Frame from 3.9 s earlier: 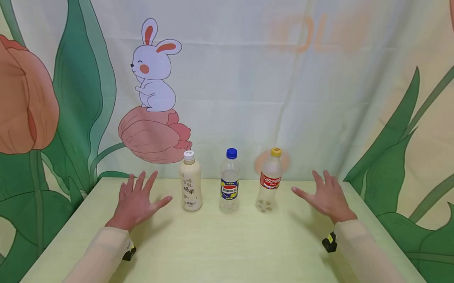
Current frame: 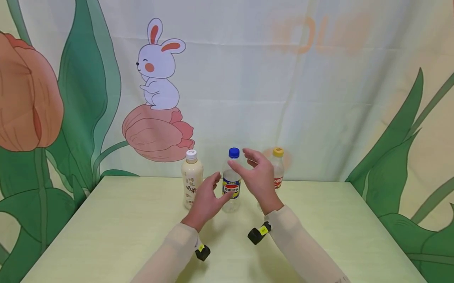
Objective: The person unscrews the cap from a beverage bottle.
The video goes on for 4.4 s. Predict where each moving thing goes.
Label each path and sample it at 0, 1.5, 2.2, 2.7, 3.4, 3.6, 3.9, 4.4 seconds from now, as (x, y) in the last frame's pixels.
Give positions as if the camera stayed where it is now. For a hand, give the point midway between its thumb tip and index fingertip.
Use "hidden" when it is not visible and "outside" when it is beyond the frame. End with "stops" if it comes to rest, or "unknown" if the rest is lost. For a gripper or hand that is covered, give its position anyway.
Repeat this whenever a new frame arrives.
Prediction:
clear Pepsi bottle with blue label: (232, 185) (232, 182) (232, 184) (234, 187) (235, 196) (236, 199) (234, 204) (236, 210)
blue bottle cap: (234, 153) (234, 150) (234, 151) (236, 152) (237, 157) (238, 160) (239, 165) (240, 170)
left hand: (222, 177) (228, 175) (228, 176) (229, 178) (232, 186) (232, 189) (232, 193) (233, 199)
right hand: (230, 153) (226, 148) (225, 149) (227, 150) (228, 156) (228, 159) (229, 164) (229, 169)

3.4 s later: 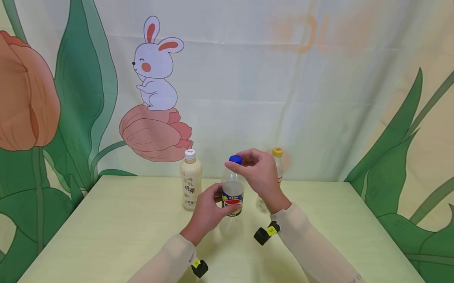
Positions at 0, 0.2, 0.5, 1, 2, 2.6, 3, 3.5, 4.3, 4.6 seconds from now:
clear Pepsi bottle with blue label: (233, 200) (233, 203) (232, 208) (233, 214) (233, 216) (233, 218) stops
blue bottle cap: (236, 160) (236, 163) (237, 168) (238, 174) (237, 176) (237, 178) stops
left hand: (230, 188) (230, 191) (230, 196) (231, 202) (232, 204) (233, 207) stops
right hand: (226, 159) (226, 162) (227, 168) (226, 173) (226, 176) (226, 177) (226, 179) (226, 180) (226, 175) (228, 178)

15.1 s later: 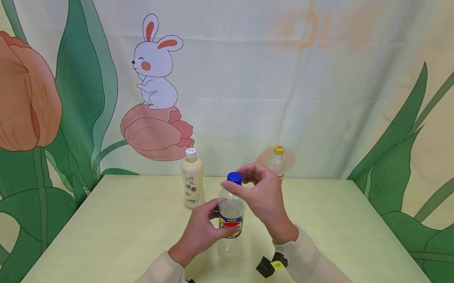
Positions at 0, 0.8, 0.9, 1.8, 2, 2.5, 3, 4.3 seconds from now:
clear Pepsi bottle with blue label: (231, 217) (230, 216) (230, 216) (231, 217) (231, 217) (230, 217) (232, 217) (228, 200)
blue bottle cap: (235, 178) (233, 176) (233, 176) (234, 176) (234, 176) (232, 176) (235, 176) (231, 196)
left hand: (231, 207) (231, 206) (231, 205) (231, 206) (231, 206) (230, 205) (231, 206) (227, 190)
right hand: (225, 175) (224, 171) (224, 171) (225, 174) (225, 174) (223, 172) (225, 175) (223, 191)

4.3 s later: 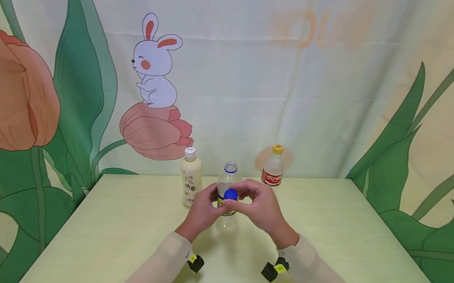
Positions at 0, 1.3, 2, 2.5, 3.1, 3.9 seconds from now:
clear Pepsi bottle with blue label: (228, 199) (233, 184) stops
blue bottle cap: (231, 195) (230, 224) stops
left hand: (226, 189) (229, 175) (229, 173) (229, 173) (229, 174) (223, 180)
right hand: (223, 190) (223, 216) (222, 218) (222, 218) (222, 217) (226, 207)

